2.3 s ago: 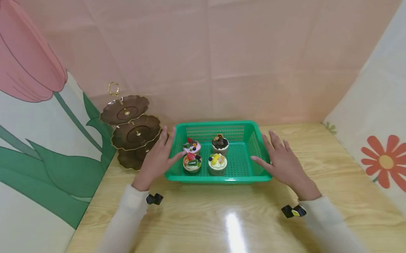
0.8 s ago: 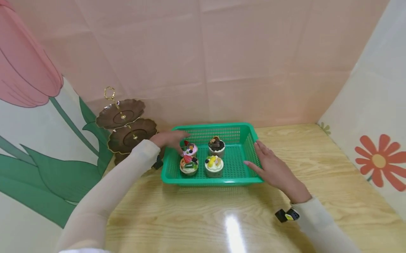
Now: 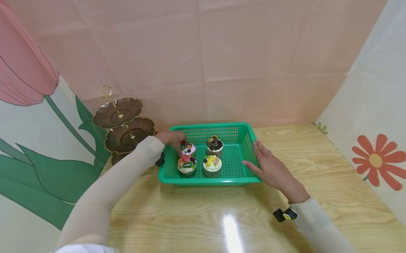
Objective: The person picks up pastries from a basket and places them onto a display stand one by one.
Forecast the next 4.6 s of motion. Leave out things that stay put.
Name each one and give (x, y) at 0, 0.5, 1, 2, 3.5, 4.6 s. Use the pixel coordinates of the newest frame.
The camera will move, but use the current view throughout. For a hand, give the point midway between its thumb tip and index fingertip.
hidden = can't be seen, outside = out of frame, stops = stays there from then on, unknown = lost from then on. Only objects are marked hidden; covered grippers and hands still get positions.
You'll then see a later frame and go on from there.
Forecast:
pink frosted cupcake with fruit: (188, 150) (188, 150) (188, 150) (189, 148) (184, 137) (166, 137)
left hand: (191, 150) (191, 150) (193, 150) (195, 149) (190, 138) (173, 139)

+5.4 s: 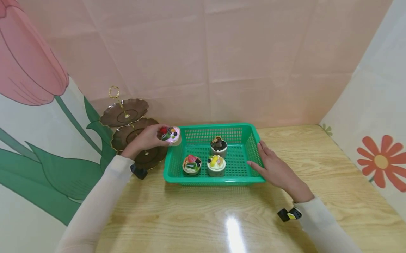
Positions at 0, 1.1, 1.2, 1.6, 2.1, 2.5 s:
pink frosted cupcake with fruit: (171, 135) (157, 136) (155, 135) (143, 133) (122, 122) (109, 116)
left hand: (178, 136) (162, 136) (160, 136) (147, 134) (126, 123) (114, 117)

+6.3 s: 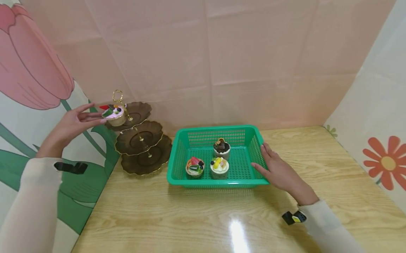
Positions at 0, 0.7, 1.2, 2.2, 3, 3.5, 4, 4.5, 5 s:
cupcake with red and green fruit: (195, 167) (195, 167) (195, 167) (195, 167) (196, 168) (196, 167) (197, 166) (194, 159) (182, 147)
left hand: (107, 110) (112, 133) (162, 151) (203, 157) (203, 170) (206, 169) (206, 163) (203, 158) (191, 143)

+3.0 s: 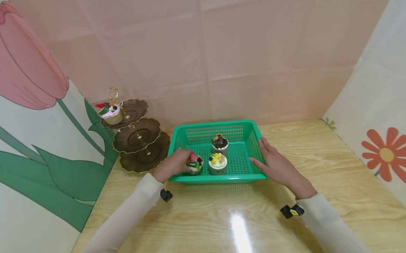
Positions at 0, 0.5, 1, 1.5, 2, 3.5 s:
cupcake with red and green fruit: (194, 164) (195, 164) (195, 162) (192, 156) (180, 144) (137, 101)
left hand: (202, 166) (204, 165) (204, 160) (201, 155) (188, 140) (145, 102)

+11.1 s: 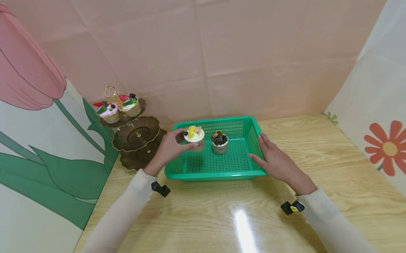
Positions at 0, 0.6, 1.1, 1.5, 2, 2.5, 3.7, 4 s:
white cupcake with yellow fruit: (195, 138) (174, 132) (162, 130) (155, 128) (151, 128) (148, 128) (144, 129) (144, 130)
left hand: (201, 138) (180, 132) (168, 130) (161, 128) (158, 127) (155, 128) (150, 131) (149, 132)

